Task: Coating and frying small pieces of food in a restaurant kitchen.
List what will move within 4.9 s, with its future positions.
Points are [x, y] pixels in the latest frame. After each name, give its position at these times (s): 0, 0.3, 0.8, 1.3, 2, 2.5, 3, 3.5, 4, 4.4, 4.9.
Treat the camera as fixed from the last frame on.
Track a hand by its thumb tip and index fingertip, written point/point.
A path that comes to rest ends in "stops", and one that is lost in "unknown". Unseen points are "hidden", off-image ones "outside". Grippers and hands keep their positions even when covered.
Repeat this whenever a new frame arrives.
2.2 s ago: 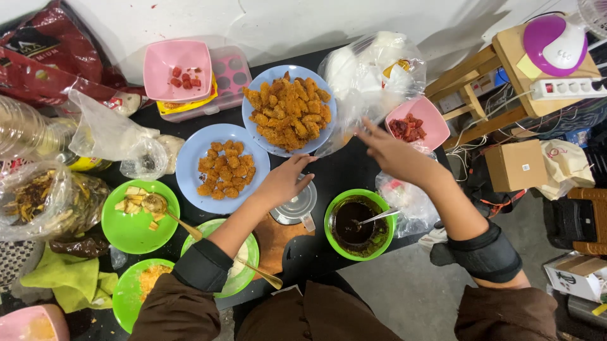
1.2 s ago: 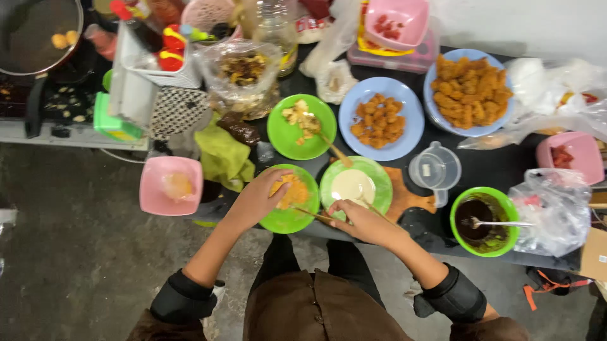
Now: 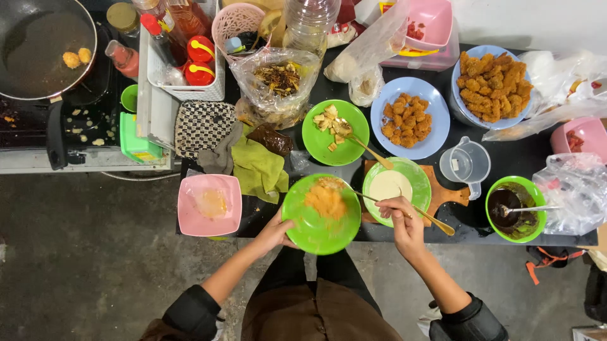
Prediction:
green bowl of breadcrumbs: [322, 214] [327, 210] [328, 195] [342, 209] [324, 191] [346, 214] [325, 194] [342, 212] [342, 207] [350, 208] [311, 216]
crumb-coated gold spoon: [368, 197] [373, 192] [392, 187] [399, 182] [397, 186] [399, 185] [401, 189] [402, 189] [405, 187] [409, 181] [358, 183]
left hand: [294, 222]/[292, 199] [298, 220]/[296, 197] [304, 213]/[302, 193] [313, 221]/[305, 193] [300, 209]/[294, 189] [315, 225]/[310, 198] [300, 213]/[294, 191] [312, 226]/[303, 196] [315, 223]/[305, 195] [320, 224]/[308, 194] [292, 245]/[272, 220]
right hand: [394, 210]/[380, 205] [406, 207]/[389, 201] [432, 202]/[413, 196] [442, 196]/[423, 190] [445, 198]/[424, 194] [446, 198]/[427, 193] [449, 201]/[428, 196] [453, 202]/[431, 196] [459, 199]/[436, 193] [461, 189]/[437, 185] [406, 180]/[385, 180]

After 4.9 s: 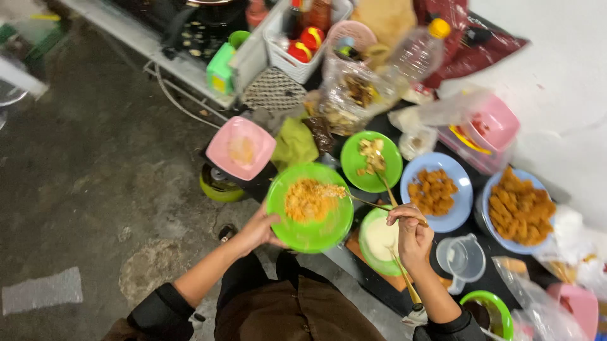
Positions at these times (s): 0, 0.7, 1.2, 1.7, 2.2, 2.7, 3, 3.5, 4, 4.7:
green bowl of breadcrumbs: [309, 207] [144, 209] [63, 209] [58, 174] [27, 70] [66, 42] [81, 10] outside outside outside
crumb-coated gold spoon: [368, 203] [175, 170] [99, 170] [67, 118] [61, 39] outside outside outside outside outside
left hand: [279, 218]/[276, 190] [107, 234]/[106, 207] [35, 245]/[37, 224] [14, 194]/[26, 170] outside/[3, 69] [22, 31]/[50, 24] outside outside outside outside
right hand: [411, 221]/[393, 213] [202, 164]/[196, 166] [115, 155]/[116, 160] [80, 100]/[82, 108] [79, 30]/[82, 37] outside outside outside outside [164, 5]/[160, 10]

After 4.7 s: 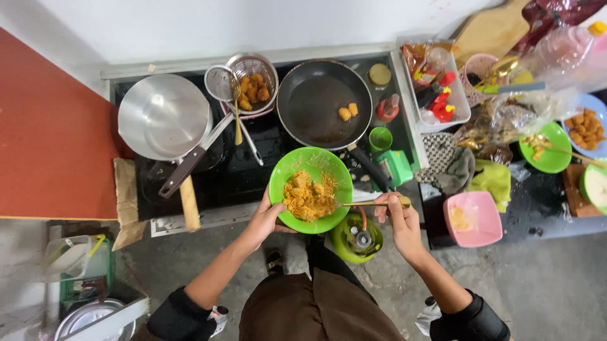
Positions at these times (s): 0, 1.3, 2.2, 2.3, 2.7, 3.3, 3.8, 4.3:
green bowl of breadcrumbs: [311, 190] [292, 161] [244, 160] [250, 161] [284, 167] [234, 185] [144, 188] [130, 184]
crumb-coated gold spoon: [360, 204] [337, 167] [356, 132] [361, 132] [353, 145] [253, 197] stops
gold fork: [237, 116] [237, 116] [237, 116] [237, 116] [237, 116] [237, 116] [237, 116] [227, 123]
breaded nugget: hidden [293, 178] [310, 138] stops
left hand: [283, 206]/[275, 177] [272, 183]/[256, 158] [228, 184]/[212, 164] [235, 185]/[217, 164] [266, 189]/[255, 170] [219, 216]/[209, 202] [128, 222]/[123, 207] [107, 213]/[104, 198]
right hand: [395, 198]/[377, 203] [374, 155]/[359, 160] [379, 130]/[368, 132] [388, 129]/[375, 131] [391, 145]/[377, 148] [325, 184]/[306, 174] [248, 159]/[243, 161] [228, 145]/[229, 154]

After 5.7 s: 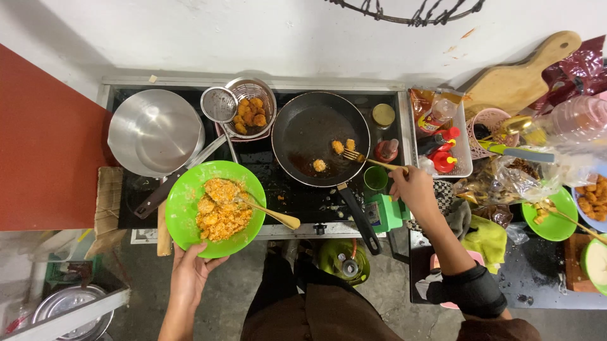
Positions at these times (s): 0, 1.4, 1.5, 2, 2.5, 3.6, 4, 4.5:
green bowl of breadcrumbs: [215, 209] [208, 190] [209, 191] [204, 198] [206, 200] [195, 208] [194, 206] [194, 202]
gold fork: [376, 162] [360, 152] [358, 150] [349, 145] [336, 152] [255, 138] [253, 136] [245, 137]
breaded nugget: [338, 147] [299, 141] stops
breaded nugget: [350, 145] [325, 142] [320, 139] [318, 139] [312, 134] [316, 125] stops
left hand: [202, 242]/[190, 222] [189, 220]/[186, 200] [189, 220]/[186, 200] [186, 228]/[174, 204] [187, 230]/[178, 206] [173, 239]/[164, 222] [172, 237]/[165, 221] [174, 233]/[167, 216]
right hand: [395, 170]/[392, 176] [387, 163]/[381, 171] [386, 160]/[379, 168] [362, 152]/[363, 160] [344, 157]/[343, 164] [256, 159]/[253, 161] [248, 166]/[254, 155] [241, 167]/[249, 158]

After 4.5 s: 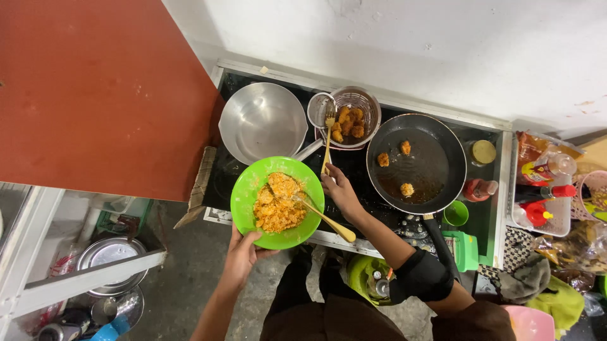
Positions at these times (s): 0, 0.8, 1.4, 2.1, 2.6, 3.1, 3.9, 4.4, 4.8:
green bowl of breadcrumbs: [277, 203] [303, 202] [364, 226] [342, 198] [337, 198] [363, 210] [378, 222] [376, 217] [347, 205]
crumb-coated gold spoon: [314, 209] [346, 191] [399, 216] [459, 202] [476, 193] [463, 207] [412, 226] [410, 232] [446, 214]
breaded nugget: hidden hidden [451, 260] [524, 220] [559, 217] outside stops
breaded nugget: hidden hidden hidden hidden hidden hidden hidden [372, 228] [411, 197]
left hand: [257, 231]/[246, 210] [282, 229]/[271, 203] [337, 241]/[326, 208] [322, 221]/[308, 190] [317, 222]/[306, 195] [342, 231]/[326, 199] [355, 238]/[340, 205] [354, 233]/[340, 201] [327, 226]/[314, 197]
right hand: [323, 175]/[326, 165] [384, 195]/[366, 195] [452, 220]/[431, 220] [514, 221]/[496, 214] [503, 206]/[491, 199] [526, 230]/[508, 223] [467, 232]/[449, 231] [463, 237]/[449, 237] [501, 230]/[483, 225]

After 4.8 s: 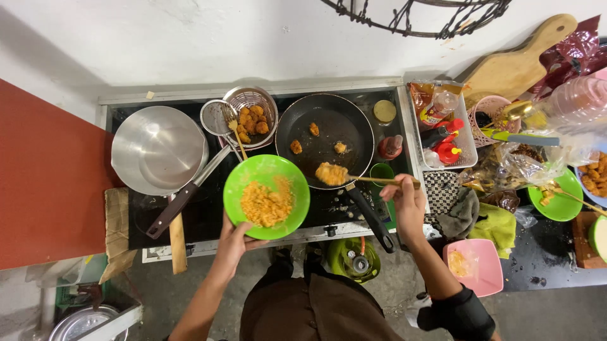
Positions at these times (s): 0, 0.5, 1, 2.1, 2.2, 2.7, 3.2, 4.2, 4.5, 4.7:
green bowl of breadcrumbs: [267, 197] [261, 195] [261, 195] [287, 201] [286, 201] [259, 200] [265, 200] [302, 201] [305, 199] [312, 202]
crumb-coated gold spoon: [366, 179] [366, 161] [368, 153] [333, 200] [333, 199] [365, 163] [374, 157] [341, 211] [351, 211] [360, 211]
breaded nugget: [324, 172] [339, 156] hidden [339, 144] stops
breaded nugget: hidden hidden hidden [284, 208] [286, 204] [324, 154] [321, 140] stops
left hand: [248, 222]/[234, 198] [243, 222]/[229, 199] [244, 221]/[231, 198] [267, 224]/[250, 197] [266, 223]/[249, 197] [243, 225]/[226, 202] [248, 225]/[230, 202] [278, 221]/[266, 194] [279, 218]/[269, 191] [285, 219]/[278, 192]
right hand: [409, 179]/[394, 179] [385, 161]/[379, 161] [401, 157]/[389, 154] [370, 189]/[357, 193] [374, 189]/[360, 192] [399, 163]/[386, 162] [404, 161]/[394, 159] [378, 215]/[364, 214] [393, 218]/[380, 216] [402, 222]/[389, 219]

